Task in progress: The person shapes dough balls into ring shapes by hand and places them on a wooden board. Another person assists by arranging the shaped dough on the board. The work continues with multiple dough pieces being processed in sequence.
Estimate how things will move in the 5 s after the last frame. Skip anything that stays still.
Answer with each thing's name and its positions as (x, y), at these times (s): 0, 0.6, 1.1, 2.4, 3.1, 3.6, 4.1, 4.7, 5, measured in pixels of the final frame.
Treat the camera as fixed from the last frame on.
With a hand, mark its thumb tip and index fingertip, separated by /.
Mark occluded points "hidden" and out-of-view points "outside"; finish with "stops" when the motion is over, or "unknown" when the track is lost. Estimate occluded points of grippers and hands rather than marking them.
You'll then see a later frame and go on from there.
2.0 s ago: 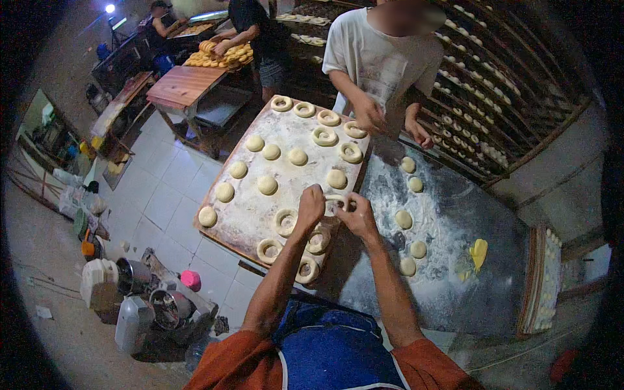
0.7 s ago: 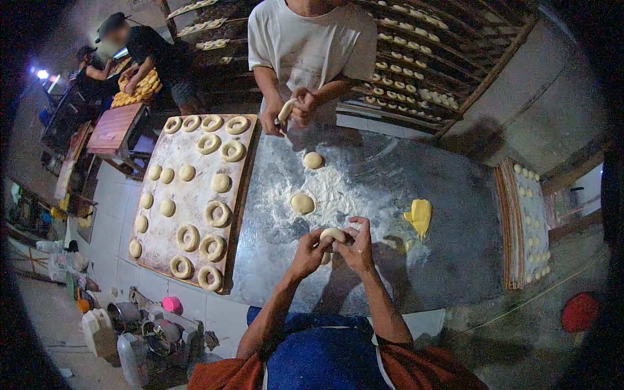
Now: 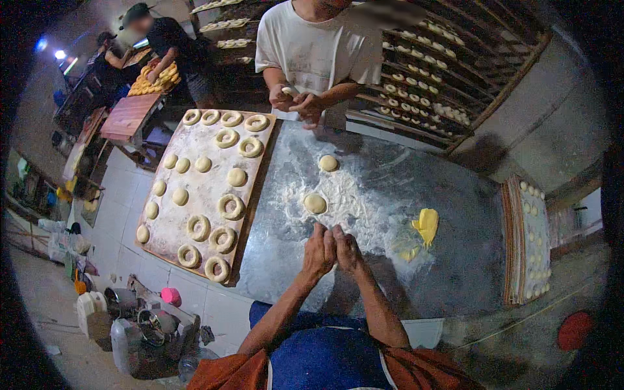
dough piece: (330, 234) (297, 248) (250, 252) (173, 245) (166, 247) stops
dough piece: (333, 253) (333, 253) (333, 253) (333, 253) (329, 255) (336, 247) (340, 252) (319, 247) (293, 251)
left hand: (325, 231)/(324, 235) (292, 236)/(291, 241) (245, 241)/(243, 244) (167, 243)/(162, 242) (260, 241)/(258, 235) (335, 247)/(333, 244) (340, 256)/(331, 241) (311, 245)/(308, 241) (283, 242)/(283, 244)
right hand: (340, 228)/(333, 245) (301, 238)/(302, 239) (244, 245)/(259, 254) (199, 225)/(197, 210) (333, 258)/(340, 250) (338, 252)/(346, 241) (353, 236)/(344, 240) (320, 241)/(328, 257) (296, 246)/(305, 253)

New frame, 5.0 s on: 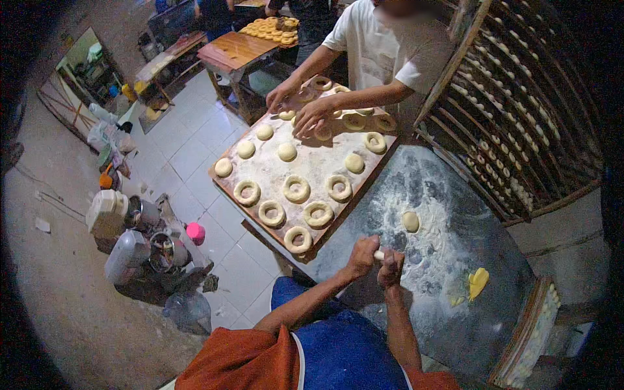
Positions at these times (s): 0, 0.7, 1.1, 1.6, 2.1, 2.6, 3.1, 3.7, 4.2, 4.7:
dough piece: (379, 255) (315, 223) (277, 171) (269, 173) stops
dough piece: (287, 151) (287, 151) (287, 151) (286, 152) (333, 192) (420, 247) (425, 263) (419, 262) (400, 255) (361, 230)
dough piece: (223, 168) (223, 168) (223, 168) (223, 168) (252, 169) (404, 267) hidden hidden hidden (400, 262)
left hand: (376, 244)/(372, 244) (312, 212)/(311, 219) (264, 156)/(262, 163) (253, 161)/(246, 158) (257, 174)/(255, 164) (409, 256)/(410, 248) (420, 257)/(421, 249) (415, 251)/(414, 246) (399, 246)/(394, 243) (357, 220)/(352, 222)
right hand: (384, 251)/(383, 260) (320, 214)/(322, 226) (282, 173)/(291, 155) (287, 156)/(287, 141) (333, 198)/(335, 186) (419, 252)/(428, 250) (423, 267)/(429, 253) (419, 261)/(417, 256) (396, 255)/(396, 255) (362, 230)/(363, 237)

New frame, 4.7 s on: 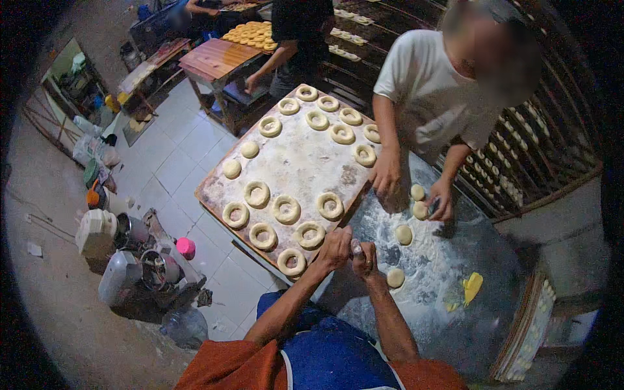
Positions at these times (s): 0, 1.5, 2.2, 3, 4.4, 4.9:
dough piece: (355, 248) (301, 185) stops
dough piece: (395, 278) (406, 272) (415, 289) (380, 265) (217, 195) (220, 197)
left hand: (350, 237)/(344, 239) (401, 272)/(398, 269) (409, 291)/(415, 277) (378, 251)/(373, 254) (198, 185)/(201, 190) (212, 193)/(208, 191)
right hand: (356, 249)/(357, 254) (403, 280)/(410, 275) (423, 279)/(415, 271) (396, 257)/(385, 263) (219, 192)/(225, 173) (237, 178)/(237, 168)

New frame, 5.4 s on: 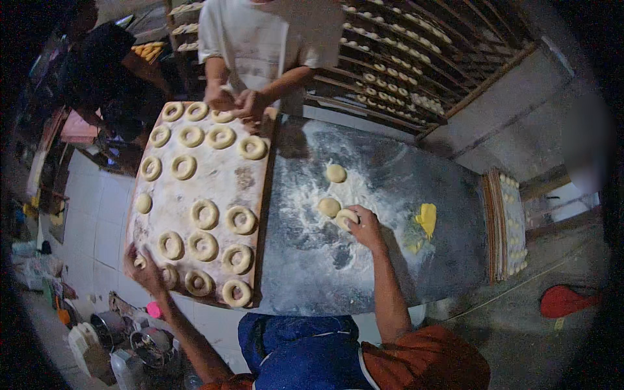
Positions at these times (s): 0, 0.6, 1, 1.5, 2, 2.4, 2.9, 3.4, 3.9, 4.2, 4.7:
dough piece: (346, 219) (359, 233) (364, 245) (342, 242) (297, 252) (234, 260) (140, 233) (145, 231) (138, 234) stops
dough piece: (143, 203) (143, 203) (143, 203) (143, 203) (143, 203) (143, 203) (143, 203) (146, 207) (345, 216) (354, 220) (370, 239)
left hand: (144, 247)/(131, 243) (358, 235)/(354, 232) (355, 254)/(353, 234) (314, 235)/(326, 236) (285, 240)/(288, 247) (227, 250)/(223, 256) (126, 232)/(131, 235) (139, 227)/(135, 229) (174, 260)/(173, 257) (341, 235)/(335, 227) (362, 236)/(359, 229)
right hand: (344, 222)/(345, 210) (360, 239)/(367, 224) (374, 227)/(361, 226) (353, 229)/(342, 231) (300, 246)/(307, 250) (224, 261)/(234, 258) (141, 238)/(147, 228) (156, 208)/(145, 197) (345, 218)/(345, 211) (355, 224)/(361, 217) (372, 247)/(368, 225)

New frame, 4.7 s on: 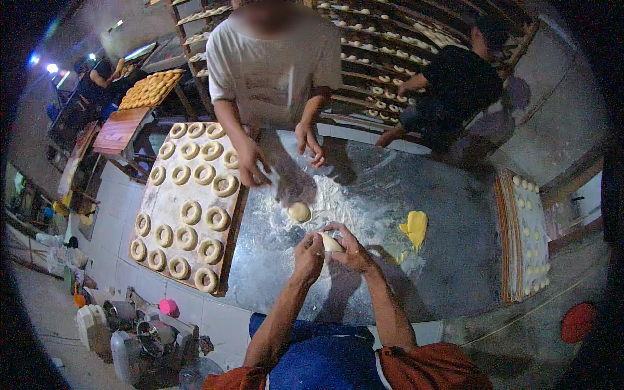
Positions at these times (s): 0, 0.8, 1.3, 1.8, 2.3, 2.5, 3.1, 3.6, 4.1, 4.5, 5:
dough piece: (330, 243) (291, 245) (238, 248) (183, 238) (175, 237) (179, 236) (164, 224) (179, 204) (163, 201) (163, 201) hidden
left hand: (324, 240)/(325, 234) (278, 235)/(283, 244) (220, 234)/(227, 240) (170, 231)/(178, 236) (163, 229)/(171, 236) (168, 227)/(174, 235) (150, 217)/(160, 224) (170, 204)/(165, 202) (155, 220)/(151, 217) (281, 230)/(290, 225) (205, 256)/(197, 252)
right hand: (331, 251)/(331, 229) (291, 236)/(297, 247) (234, 243)/(248, 250) (175, 237)/(192, 240) (165, 230)/(179, 237) (169, 237)/(181, 236) (155, 214)/(166, 223) (207, 232)/(211, 210) (333, 240)/(346, 226) (311, 234)/(325, 212) (224, 264)/(218, 249)

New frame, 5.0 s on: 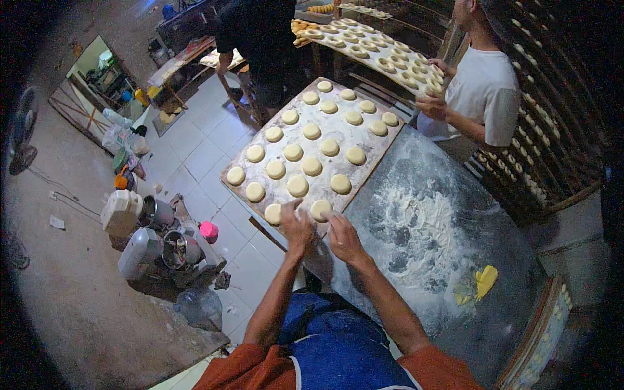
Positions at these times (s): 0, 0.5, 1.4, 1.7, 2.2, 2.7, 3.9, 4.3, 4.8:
dough piece: (321, 210) (342, 211) (471, 282) (479, 289) (453, 288) (413, 266) (307, 227) (303, 231) (304, 231)
dough ball: hidden (306, 236) (418, 263) stops
left hand: (309, 210)/(302, 202) (316, 241)/(305, 237) (439, 282)/(437, 280) (438, 278)/(438, 271) (430, 260)/(427, 266) (400, 247)/(401, 257) (300, 220)/(297, 221) (296, 223)/(293, 218) (287, 226)/(281, 216)
right hand: (327, 227)/(325, 211) (334, 241)/(336, 233) (437, 286)/(448, 281) (438, 293)/(450, 278) (446, 276)/(427, 275) (419, 260)/(409, 261) (312, 235)/(320, 226) (313, 207)/(315, 190) (300, 205)/(305, 193)

